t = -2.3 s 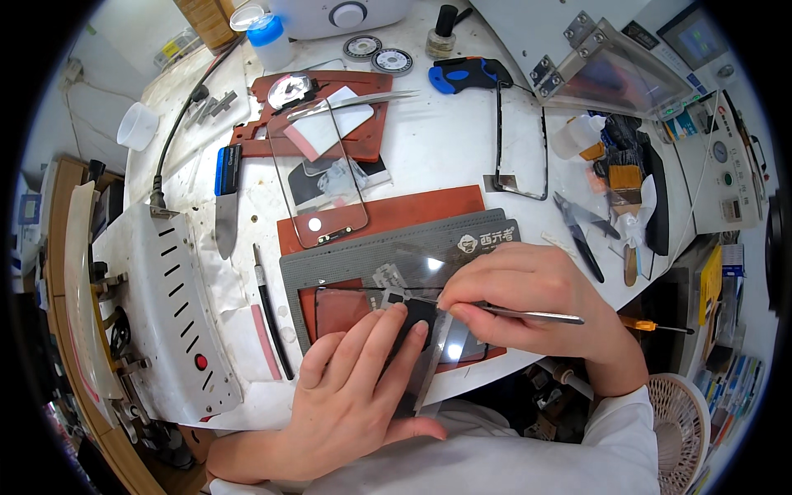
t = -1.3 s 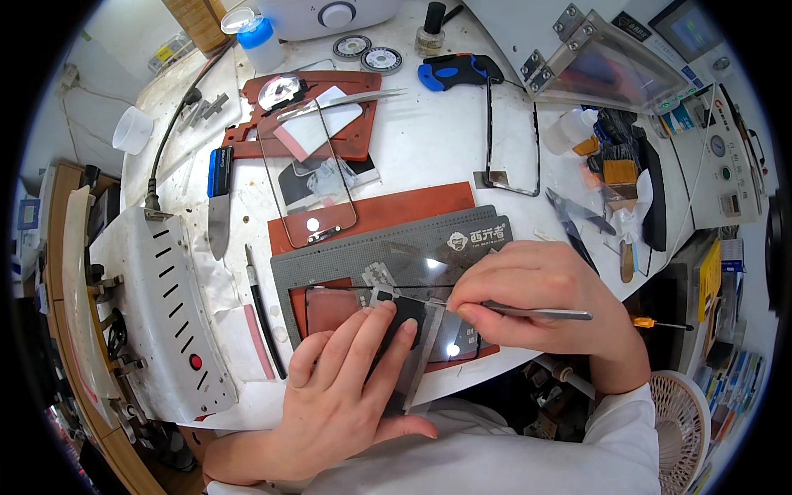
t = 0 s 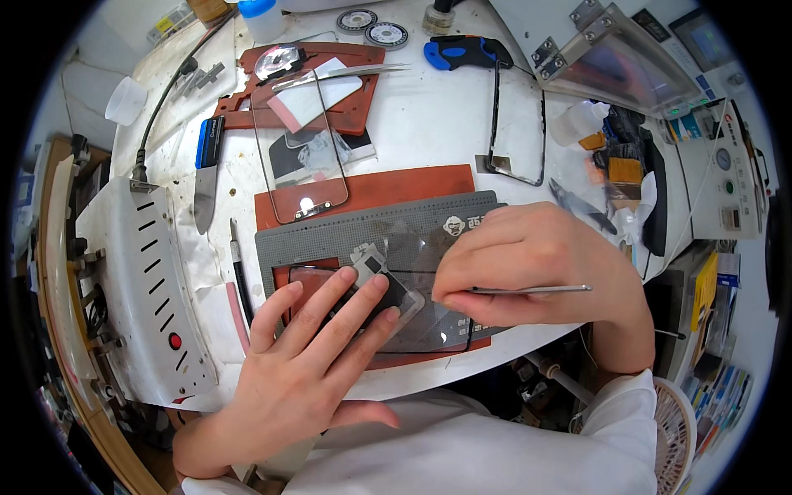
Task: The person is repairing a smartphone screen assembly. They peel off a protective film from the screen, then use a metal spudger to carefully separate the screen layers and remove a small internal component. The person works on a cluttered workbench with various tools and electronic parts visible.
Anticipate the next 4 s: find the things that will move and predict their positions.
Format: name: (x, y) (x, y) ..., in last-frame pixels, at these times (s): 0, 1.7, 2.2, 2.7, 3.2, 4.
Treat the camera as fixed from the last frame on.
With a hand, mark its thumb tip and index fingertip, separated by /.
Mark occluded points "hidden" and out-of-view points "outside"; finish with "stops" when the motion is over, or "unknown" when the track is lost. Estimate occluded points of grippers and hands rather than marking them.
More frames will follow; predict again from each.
thin metal spudger: (510, 291) (515, 295) (515, 315) (510, 315) (510, 313) (509, 320)
right hand: (459, 302)/(457, 289) (469, 297)/(463, 289) (471, 311)/(462, 296) (468, 313)/(460, 298) stops

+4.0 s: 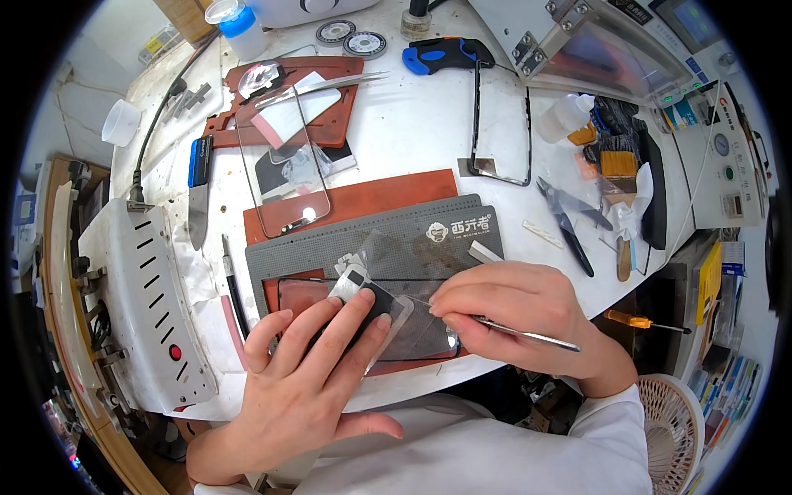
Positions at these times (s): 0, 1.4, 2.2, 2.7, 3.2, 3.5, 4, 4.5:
phone screen assembly: (343, 334) (342, 335) (343, 334) (343, 334) (343, 335) (344, 335) (357, 344) (361, 350)
left hand: (406, 431)/(368, 328) (407, 420)/(368, 328) (407, 420)/(368, 329) (406, 425)/(367, 324) (408, 422)/(368, 327) (409, 419)/(369, 329) (411, 426)/(371, 329) (417, 439)/(385, 330)

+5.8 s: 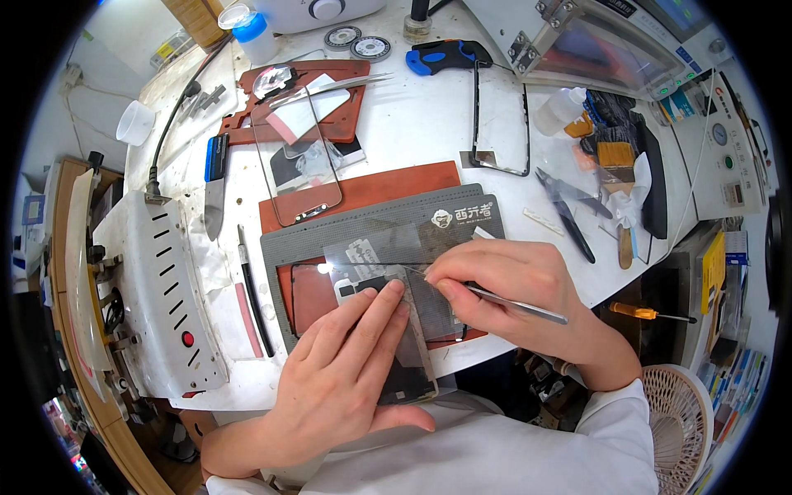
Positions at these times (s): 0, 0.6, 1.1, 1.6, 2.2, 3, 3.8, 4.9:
thin metal spudger: (490, 296) (479, 295) (472, 297) (456, 288) (457, 290) (454, 295) (448, 297) (461, 305)
left hand: (436, 415)/(391, 311) (450, 403)/(387, 313) (456, 409)/(390, 307) (439, 411)/(383, 317) (439, 407)/(382, 318) (447, 397)/(385, 314) (448, 391)/(384, 310) (446, 398)/(383, 308)
right hand: (447, 289)/(444, 276) (433, 290)/(428, 275) (427, 289)/(422, 274) (413, 283)/(405, 273) (411, 287)/(406, 272) (406, 289)/(403, 272) (405, 281)/(396, 275) (419, 292)/(410, 286)

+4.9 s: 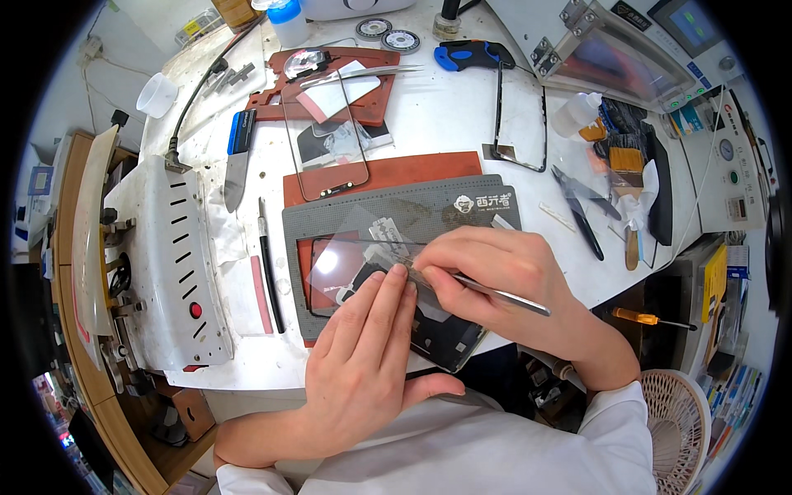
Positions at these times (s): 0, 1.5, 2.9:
phone screen assembly: (408, 312) (388, 291) (375, 287)
thin metal spudger: (479, 287) (483, 280) (510, 292)
left hand: (455, 385)/(400, 290) (445, 367)/(402, 282) (448, 380)/(411, 296)
right hand: (438, 273)/(431, 266) (446, 273)/(439, 262) (474, 295)/(470, 282)

